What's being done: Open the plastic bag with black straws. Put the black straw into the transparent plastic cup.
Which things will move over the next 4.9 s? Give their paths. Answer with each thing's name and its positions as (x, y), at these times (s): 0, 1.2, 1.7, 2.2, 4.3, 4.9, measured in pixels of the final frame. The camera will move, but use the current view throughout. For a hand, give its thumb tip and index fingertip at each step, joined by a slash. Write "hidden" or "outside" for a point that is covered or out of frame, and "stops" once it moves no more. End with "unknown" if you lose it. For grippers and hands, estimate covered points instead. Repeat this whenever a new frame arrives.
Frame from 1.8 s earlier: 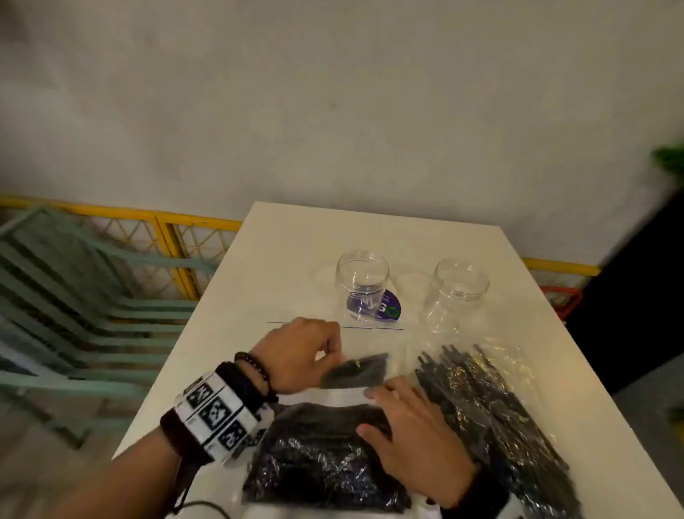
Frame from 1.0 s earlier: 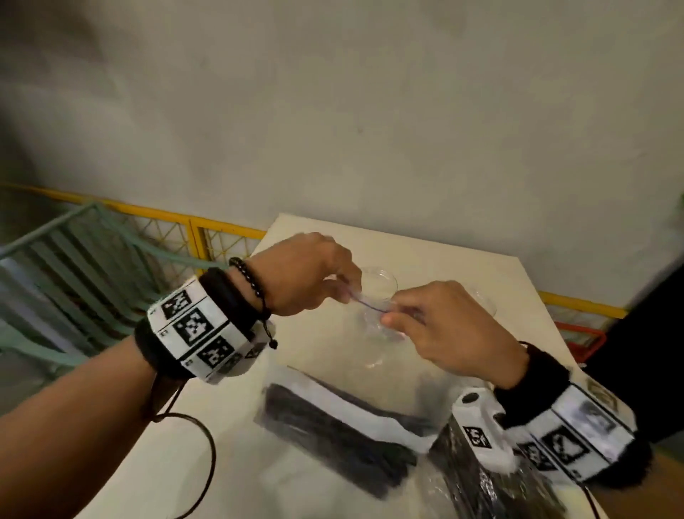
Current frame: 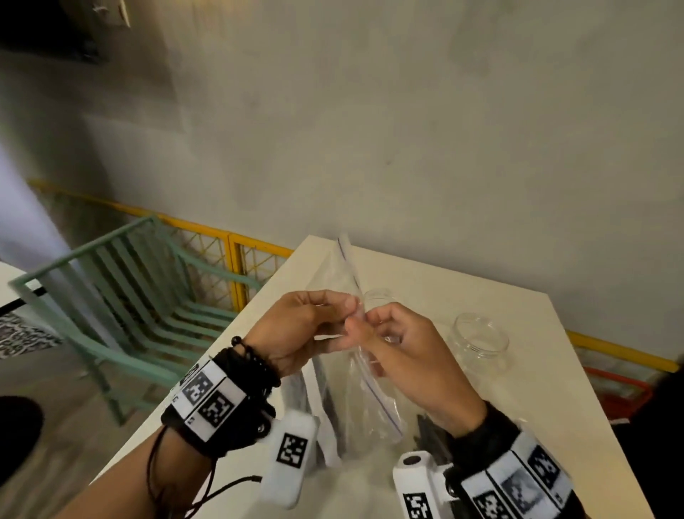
clear zip bag with blue seal and white label: (344, 385) (364, 396) (372, 389) (402, 379) (467, 353) (427, 347)
bunch of thick black straws: (315, 407) (349, 416) (360, 417) (393, 429) (402, 356) (403, 332)
left hand: (354, 305)/(363, 309) (334, 309)/(337, 304) (312, 306)/(319, 298) (417, 310)/(411, 311) (351, 314)/(349, 328) (409, 308)/(410, 303)
right hand: (348, 317)/(358, 323) (416, 333)/(407, 335) (450, 334)/(442, 335) (476, 304)/(471, 299) (382, 397)/(389, 361) (381, 381)/(387, 347)

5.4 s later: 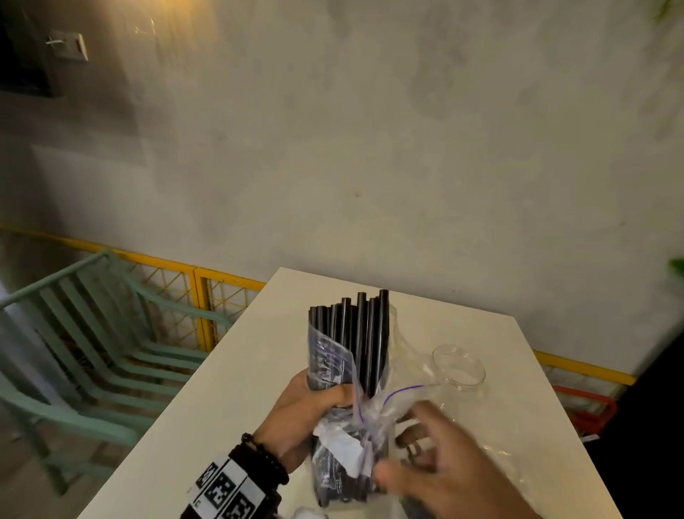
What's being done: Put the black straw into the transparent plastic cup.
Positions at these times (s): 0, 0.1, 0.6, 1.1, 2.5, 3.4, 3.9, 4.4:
clear zip bag with blue seal and white label: (358, 423) (355, 424) (359, 451) (355, 436) (421, 438) (343, 426) (367, 430) (393, 415)
bunch of thick black straws: (349, 391) (346, 395) (356, 406) (352, 391) (407, 390) (356, 371) (381, 382) (403, 369)
left hand: (367, 404)/(360, 398) (363, 409)/(352, 401) (367, 427)/(360, 413) (363, 400)/(358, 385) (416, 432)/(397, 423) (349, 400)/(359, 351) (353, 411)/(377, 367) (388, 377)/(365, 353)
right hand: (373, 458)/(376, 407) (453, 383)/(449, 361) (406, 417)/(388, 424) (405, 402)/(383, 388) (405, 464)/(408, 386) (340, 408)/(362, 359) (350, 484)/(382, 393) (390, 428)/(421, 365)

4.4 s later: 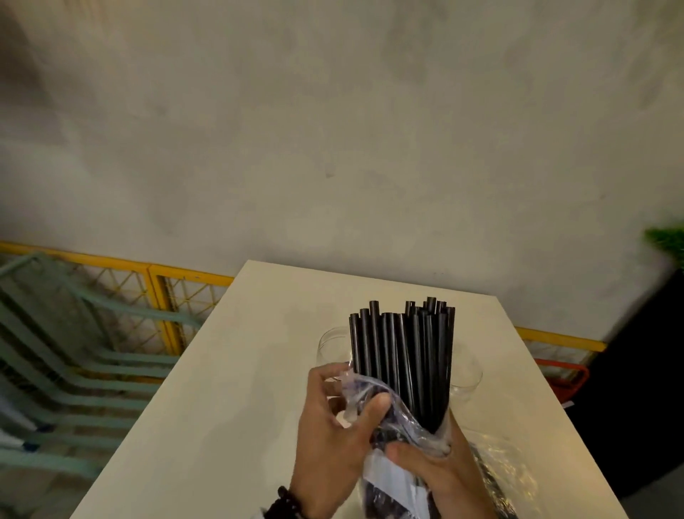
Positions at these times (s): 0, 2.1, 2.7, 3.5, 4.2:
clear zip bag with blue seal and white label: (395, 449) (435, 482) (405, 379) (517, 333) outside
bunch of thick black straws: (403, 391) (413, 459) (385, 397) (378, 376) (368, 342)
transparent plastic cup: (335, 353) (344, 400) (346, 412) (356, 398) (363, 377)
left hand: (386, 402)/(356, 373) (353, 477)/(377, 388) (374, 457)/(354, 372) (377, 439)/(353, 365) (382, 387)/(341, 342)
right hand: (397, 476)/(420, 378) (436, 456)/(403, 462) (454, 336)/(441, 331) (628, 299)/(610, 288) (531, 496)/(522, 498)

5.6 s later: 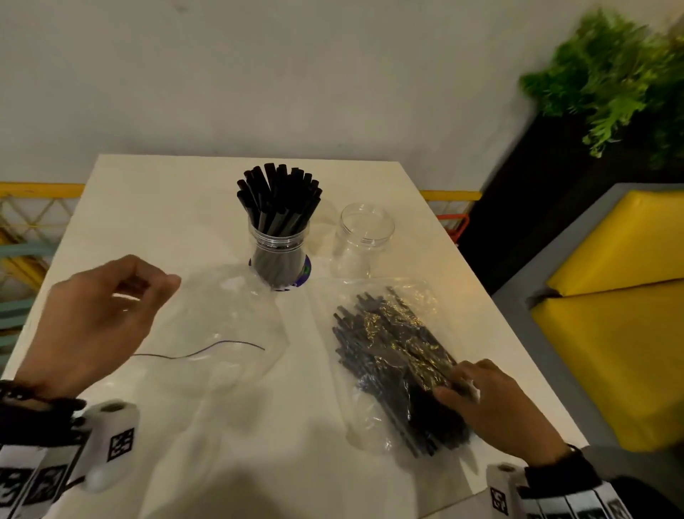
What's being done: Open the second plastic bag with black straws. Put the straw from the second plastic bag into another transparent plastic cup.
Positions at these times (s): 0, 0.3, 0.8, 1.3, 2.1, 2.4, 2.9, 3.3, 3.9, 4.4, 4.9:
clear plastic slider bag: (393, 364) (393, 364) (473, 363) (655, 276) outside outside hidden hidden outside outside hidden
bunch of thin black straws: (398, 369) (398, 369) (477, 372) (676, 319) outside outside hidden hidden outside outside hidden
left hand: (172, 271)/(160, 287) (318, 318)/(301, 338) (353, 291)/(340, 315) (398, 216)/(410, 222) (484, 236)/(453, 208) (457, 221)/(467, 225) (515, 242)/(501, 239) (505, 246)/(490, 237) (512, 180)/(519, 178) (483, 61)/(521, 70) (414, 150)/(409, 161)
right hand: (433, 388)/(442, 380) (420, 357)/(445, 329) (432, 354)/(436, 338) (499, 272)/(498, 266) (594, 285)/(569, 276) (616, 271)/(586, 266) (552, 228)/(537, 215) (554, 247)/(532, 253) (579, 319)/(568, 291) (544, 316)/(458, 293) (557, 319)/(493, 268)

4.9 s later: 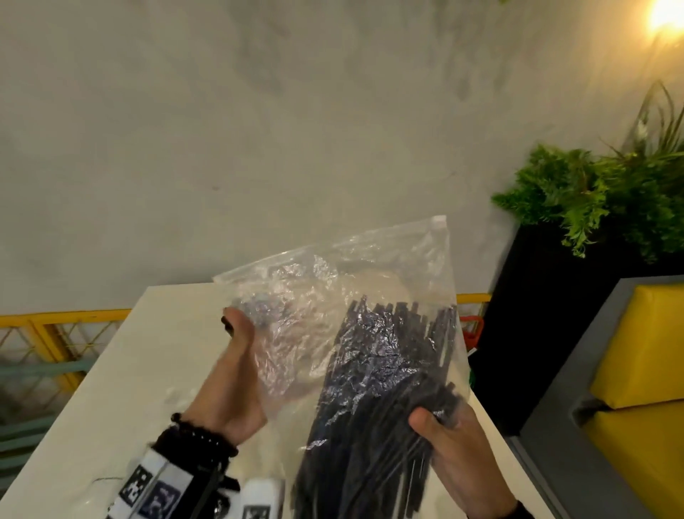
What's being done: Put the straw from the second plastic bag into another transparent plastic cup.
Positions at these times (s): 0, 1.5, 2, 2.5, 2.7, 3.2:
clear plastic slider bag: (353, 364) (319, 398) (332, 398) (331, 405) (339, 408) (357, 401)
bunch of thin black straws: (374, 412) (324, 403) (327, 404) (333, 408) (339, 408) (359, 406)
left hand: (250, 308)/(294, 302) (341, 421)/(315, 366) (333, 424)/(320, 363) (346, 427)/(330, 358) (351, 417)/(343, 356) (379, 433)/(364, 371)
right hand: (418, 430)/(398, 381) (378, 393)/(375, 393) (379, 433)/(391, 401) (383, 458)/(388, 456) (383, 424)/(394, 389) (332, 496)/(354, 395)

